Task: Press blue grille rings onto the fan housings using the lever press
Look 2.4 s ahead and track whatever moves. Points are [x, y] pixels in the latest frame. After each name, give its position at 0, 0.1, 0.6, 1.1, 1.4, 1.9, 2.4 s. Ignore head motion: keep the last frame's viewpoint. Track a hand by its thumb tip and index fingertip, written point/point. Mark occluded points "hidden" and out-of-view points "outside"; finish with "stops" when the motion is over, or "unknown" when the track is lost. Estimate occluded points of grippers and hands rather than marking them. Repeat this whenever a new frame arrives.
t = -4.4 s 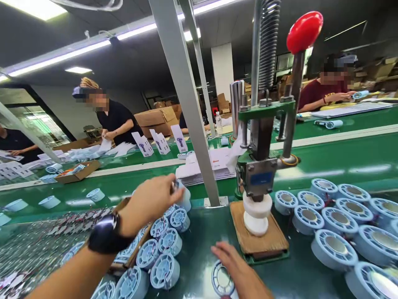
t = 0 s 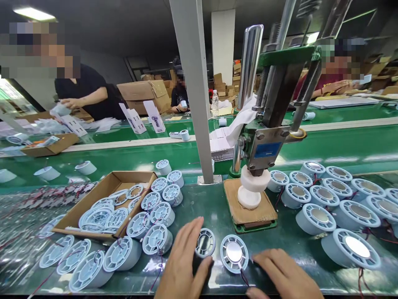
press lever with red knob: [317, 58] [317, 58] [317, 58] [317, 58] [302, 57] [317, 48] [335, 37]
blue fan housing: [234, 253] [234, 253] [232, 253] [227, 248] [237, 187] [246, 192] [246, 191]
blue grille ring: [205, 243] [205, 243] [232, 249] [227, 243] [239, 183] hidden hidden
left hand: [206, 258]/[206, 222] [202, 255]/[203, 225] [224, 268]/[228, 223] [227, 248]/[223, 219] [248, 192]/[243, 173] [256, 200]/[246, 174] [254, 198]/[249, 179]
right hand: [250, 281]/[249, 253] [249, 276]/[245, 243] [235, 263]/[235, 228] [256, 246]/[238, 215] outside unknown

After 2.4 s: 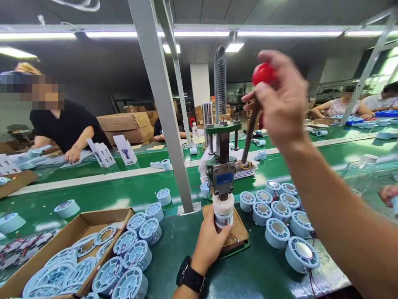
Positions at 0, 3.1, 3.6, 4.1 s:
left hand: [230, 224]/[225, 206] [16, 265]/[10, 261] unknown

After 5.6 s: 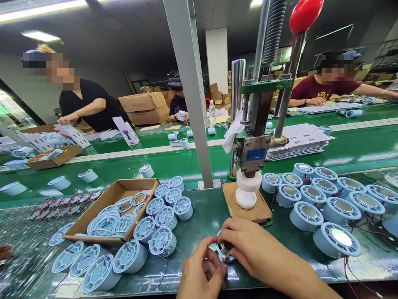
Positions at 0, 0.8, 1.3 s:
left hand: [223, 266]/[220, 240] [230, 262]/[226, 229] [228, 261]/[226, 230]
right hand: [235, 250]/[221, 248] [231, 257]/[221, 249] [228, 254]/[224, 247]

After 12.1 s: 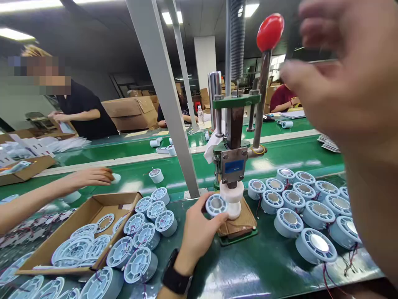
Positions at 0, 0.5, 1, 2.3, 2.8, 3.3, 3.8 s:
press lever with red knob: [264, 75] [271, 83] [277, 89] [262, 88] stops
blue fan housing: [216, 206] [230, 212] [230, 212] [230, 265] [397, 198] hidden hidden
blue fan housing: [156, 175] [156, 175] [162, 178] [205, 239] [205, 239] [205, 239] [228, 265]
blue grille ring: hidden hidden hidden hidden hidden [191, 272] [193, 285]
left hand: [225, 213]/[217, 194] [196, 199]/[188, 178] [173, 169]/[171, 164] [112, 222]/[118, 218] unknown

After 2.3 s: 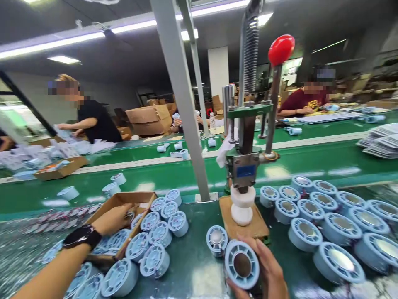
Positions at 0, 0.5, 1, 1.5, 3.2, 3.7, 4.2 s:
blue fan housing: [243, 266] outside hidden hidden hidden hidden hidden
blue fan housing: [216, 240] [216, 240] [216, 240] [240, 265] hidden hidden [223, 252]
blue grille ring: hidden hidden [203, 268] [206, 282] hidden hidden [223, 250]
right hand: [237, 269]/[254, 238] outside [250, 255]/[238, 235] [249, 284]/[230, 268] unknown

